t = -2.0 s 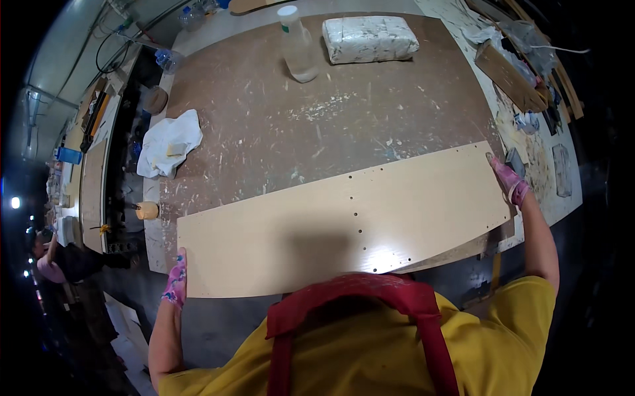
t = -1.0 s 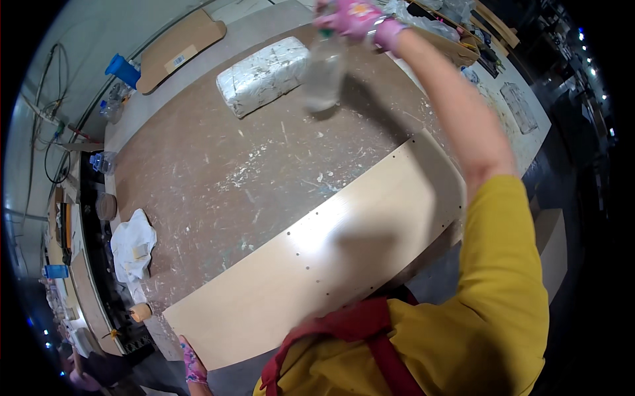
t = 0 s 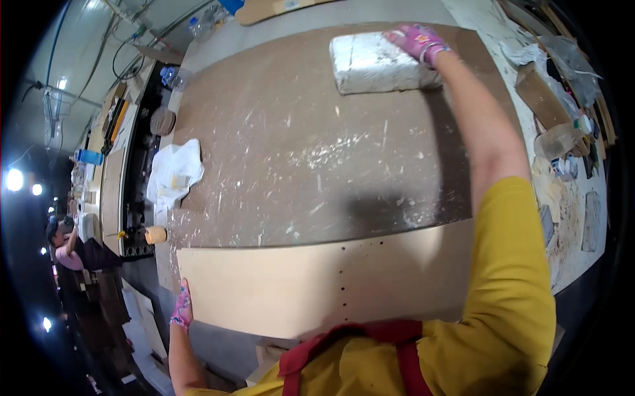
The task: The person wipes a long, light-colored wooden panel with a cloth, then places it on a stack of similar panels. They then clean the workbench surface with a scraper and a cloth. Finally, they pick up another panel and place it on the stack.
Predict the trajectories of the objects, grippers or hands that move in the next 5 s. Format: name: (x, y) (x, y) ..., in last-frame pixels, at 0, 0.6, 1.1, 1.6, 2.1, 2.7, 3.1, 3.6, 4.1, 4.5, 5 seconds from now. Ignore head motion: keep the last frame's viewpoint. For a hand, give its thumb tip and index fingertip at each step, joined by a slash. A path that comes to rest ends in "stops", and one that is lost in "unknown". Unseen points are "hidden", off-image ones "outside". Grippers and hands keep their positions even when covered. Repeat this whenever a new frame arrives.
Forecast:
white wrapped block: (383, 63) (345, 121) (336, 110) stops
bunch of long light wooden panels: (332, 282) (330, 278) (359, 259) (343, 284) (336, 212) (327, 183) (328, 171) (325, 182) (335, 178) (347, 163) (323, 188)
left hand: (182, 278)/(198, 276) (181, 277)/(197, 274) (179, 276)/(192, 270) (129, 291)/(143, 275) (135, 222)/(148, 208) (181, 193)/(193, 190) (195, 192)/(185, 186) (259, 277)/(221, 265) (252, 256)/(222, 230) (244, 227)/(220, 200) (249, 268)/(241, 250)
right hand: (387, 36)/(403, 26) (341, 96)/(362, 70) (521, 202)/(524, 197) (522, 208)/(508, 204) (565, 192)/(554, 180) (547, 177)/(555, 168) (542, 156)/(544, 145) (522, 122)/(515, 113) (528, 169)/(524, 164) (530, 171)/(523, 165) (474, 234)/(493, 210)

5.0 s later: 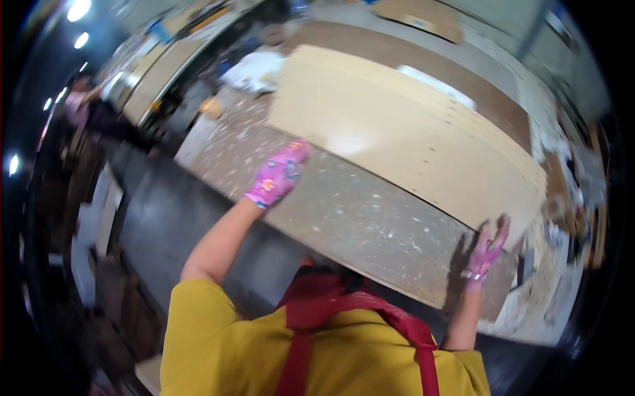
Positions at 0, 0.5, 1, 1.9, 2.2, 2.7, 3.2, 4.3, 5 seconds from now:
bunch of long light wooden panels: hidden outside outside outside outside outside outside outside (190, 394)
left hand: (299, 171)/(303, 152) (242, 291)/(243, 282) (198, 310)/(199, 307) (211, 316)/(210, 313) (178, 325)/(176, 323) (168, 297)/(166, 295) (163, 331)/(164, 329) (153, 380)/(153, 374) (164, 388)/(167, 383)
right hand: (485, 228)/(502, 216) (285, 246)/(295, 248) (235, 235)/(229, 234) (162, 220)/(164, 221) (154, 218)/(157, 219) (124, 225)/(126, 224) (126, 289)/(129, 289) (152, 382)/(155, 379) (145, 367)/(150, 365)

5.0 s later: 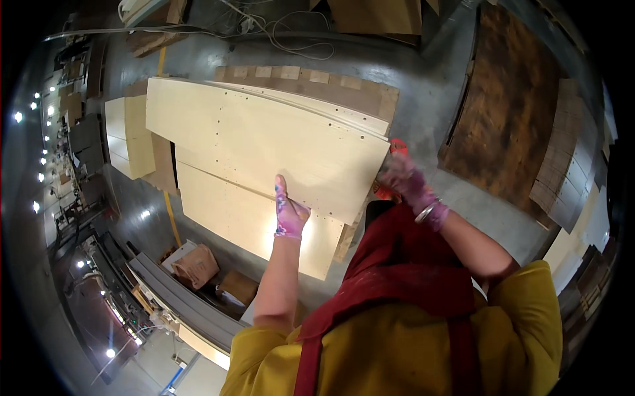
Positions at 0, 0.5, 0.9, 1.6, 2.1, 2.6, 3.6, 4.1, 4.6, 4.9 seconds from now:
bunch of long light wooden panels: (263, 144) (262, 141) (298, 153) (282, 147) (276, 148) (354, 248) (353, 345) (337, 369) (285, 365) (258, 358)
left hand: (277, 176)/(295, 168) (281, 172)/(300, 165) (360, 202)/(374, 187) (173, 151)/(162, 155) (179, 136)/(186, 138) (253, 257)/(265, 252) (357, 384)/(359, 372) outside/(356, 392) outside/(308, 393) (284, 395)/(286, 389)
right hand: (382, 167)/(385, 153) (367, 169)/(367, 164) (446, 172)/(435, 165) (480, 156)/(463, 149) (494, 163)/(482, 152) (530, 174)/(520, 164) (295, 291)/(292, 273) (279, 337)/(282, 328) (220, 321)/(225, 316) (183, 302)/(186, 296)

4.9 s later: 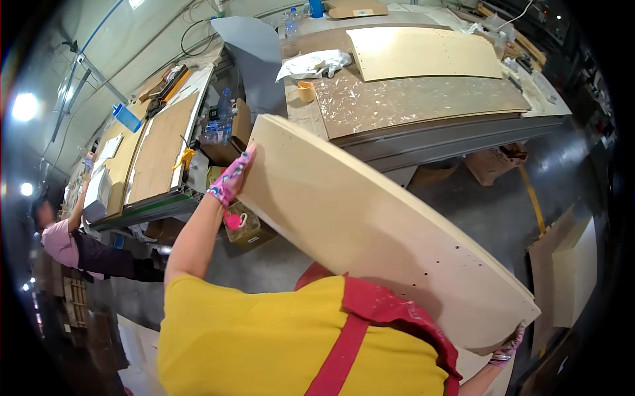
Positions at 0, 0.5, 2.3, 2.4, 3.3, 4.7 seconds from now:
bunch of long light wooden panels: (382, 233) (433, 153) (433, 96) (433, 97) (432, 96) hidden
left hand: (251, 149)/(265, 151) (322, 65)/(323, 72) (348, 91)/(347, 98) (349, 96)/(348, 102) (367, 112)/(347, 113) (405, 310)/(402, 313)
right hand: (522, 327)/(519, 316) (551, 261)/(548, 254) (515, 87)/(516, 83) (515, 88)/(516, 85) (507, 73)/(510, 67) (318, 222)/(310, 228)

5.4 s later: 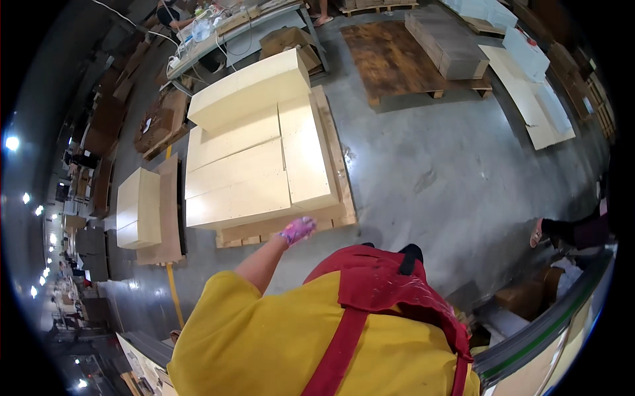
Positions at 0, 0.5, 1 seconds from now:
left hand: (315, 227)/(316, 225) (353, 204)/(353, 206) (316, 191)/(318, 195)
right hand: (435, 297)/(436, 297) (485, 210)/(485, 214) (406, 127)/(405, 130)

